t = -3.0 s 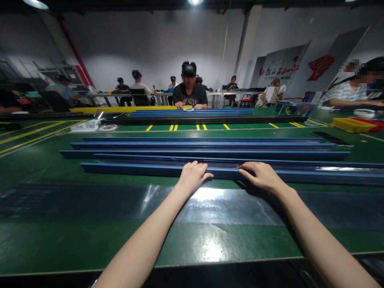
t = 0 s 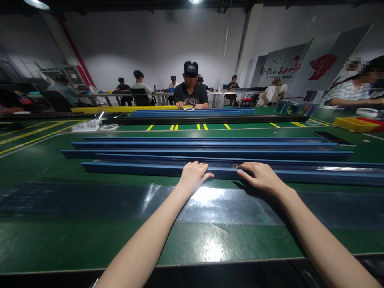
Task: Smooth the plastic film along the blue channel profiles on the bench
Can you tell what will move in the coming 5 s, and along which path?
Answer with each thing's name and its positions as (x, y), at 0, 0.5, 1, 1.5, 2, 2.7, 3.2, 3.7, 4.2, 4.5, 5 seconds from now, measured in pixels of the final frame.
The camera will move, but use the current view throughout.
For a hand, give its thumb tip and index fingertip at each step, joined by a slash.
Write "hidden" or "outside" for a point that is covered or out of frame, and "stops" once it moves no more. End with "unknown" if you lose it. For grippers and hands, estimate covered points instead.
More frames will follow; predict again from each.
long blue channel profile lined with film: (241, 170) (241, 171) (241, 169) (239, 169) (240, 167) (242, 168) (242, 169) (250, 170) stops
left hand: (214, 175)/(205, 172) (214, 176)/(205, 171) (207, 174)/(201, 170) (201, 175)/(197, 171) (194, 175)/(188, 169) stops
right hand: (238, 172)/(236, 171) (238, 172)/(236, 172) (234, 173)/(235, 172) (230, 170)/(235, 173) (209, 173)/(217, 173) (211, 172)/(218, 173) (212, 171)/(219, 173) (225, 172)/(234, 175) (220, 175)/(223, 172) (218, 175)/(219, 171) (218, 174)/(218, 172)

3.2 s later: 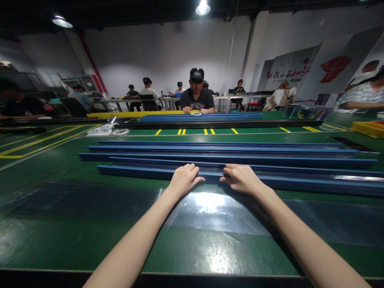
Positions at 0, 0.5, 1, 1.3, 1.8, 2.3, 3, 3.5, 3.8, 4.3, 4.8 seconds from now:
long blue channel profile lined with film: (253, 176) (262, 177) stops
right hand: (222, 177)/(228, 179) (236, 179)/(245, 182) (230, 182)/(233, 179) (228, 181)/(228, 177) stops

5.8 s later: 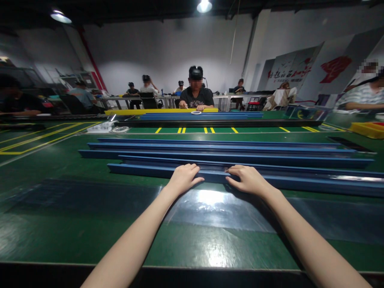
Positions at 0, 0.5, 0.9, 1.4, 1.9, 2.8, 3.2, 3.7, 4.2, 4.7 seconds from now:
long blue channel profile lined with film: (262, 177) (262, 177) (262, 177) (261, 177) (265, 176) (268, 177) (268, 176) (273, 177) stops
right hand: (227, 178)/(226, 176) (228, 178)/(226, 176) (227, 178)/(226, 176) (225, 177)/(227, 178) (236, 177)/(241, 181) (220, 176)/(224, 176) (224, 175)/(227, 177) (235, 177)/(241, 179) (225, 180)/(231, 179) (224, 180)/(227, 177)

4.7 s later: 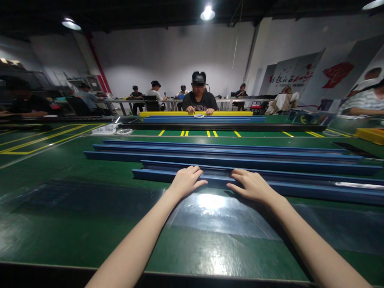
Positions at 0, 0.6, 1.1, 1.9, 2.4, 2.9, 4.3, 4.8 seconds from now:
long blue channel profile lined with film: (281, 182) (280, 183) (281, 183) (280, 183) (280, 183) (281, 183) (278, 182) (268, 182)
left hand: (207, 182)/(201, 175) (207, 182)/(201, 174) (207, 182)/(200, 175) (207, 182)/(199, 176) (207, 182)/(199, 176) (207, 182)/(199, 176) (207, 181)/(198, 178) (189, 182)/(185, 176)
right hand: (229, 185)/(231, 182) (229, 183)/(230, 180) (228, 183)/(227, 181) (228, 184)/(231, 184) (228, 184)/(231, 184) (227, 184)/(231, 184) (228, 183)/(233, 185) (220, 183)/(226, 183)

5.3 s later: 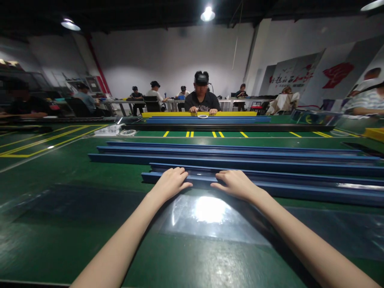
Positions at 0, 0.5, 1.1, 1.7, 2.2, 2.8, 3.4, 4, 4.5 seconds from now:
left hand: (191, 184)/(185, 180) (194, 187)/(186, 183) (194, 189)/(190, 183) (186, 187)/(188, 178) (183, 188)/(183, 178) (182, 188)/(182, 179) (183, 187)/(181, 181) (183, 187)/(178, 184) (184, 186)/(178, 184)
right hand: (212, 184)/(220, 185) (215, 185)/(224, 190) (224, 187)/(232, 192) (215, 188)/(213, 184) (211, 191)/(212, 185) (212, 192)/(213, 186) (212, 192)/(214, 186) (213, 190)/(215, 188) (215, 187)/(216, 188)

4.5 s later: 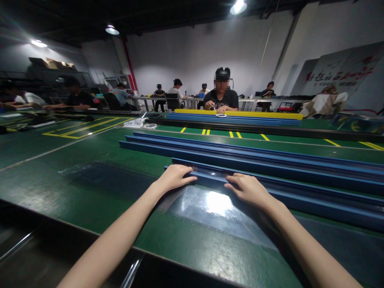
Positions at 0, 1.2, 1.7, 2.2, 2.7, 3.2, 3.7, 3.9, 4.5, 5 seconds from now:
left hand: (196, 179)/(190, 177) (196, 178)/(190, 177) (193, 179)/(193, 171) (191, 178)/(190, 171) (188, 179)/(187, 171) (187, 179)/(188, 170) (187, 179)/(187, 171) (187, 178)/(186, 172) (191, 177)/(187, 173) (191, 178)/(186, 173)
right hand: (226, 184)/(227, 186) (226, 184)/(228, 187) (226, 185)/(226, 185) (226, 185)/(224, 183) (226, 186)/(221, 179) (225, 186)/(220, 177) (225, 186)/(220, 178) (226, 186)/(221, 179) (226, 186)/(224, 182) (226, 185)/(229, 186)

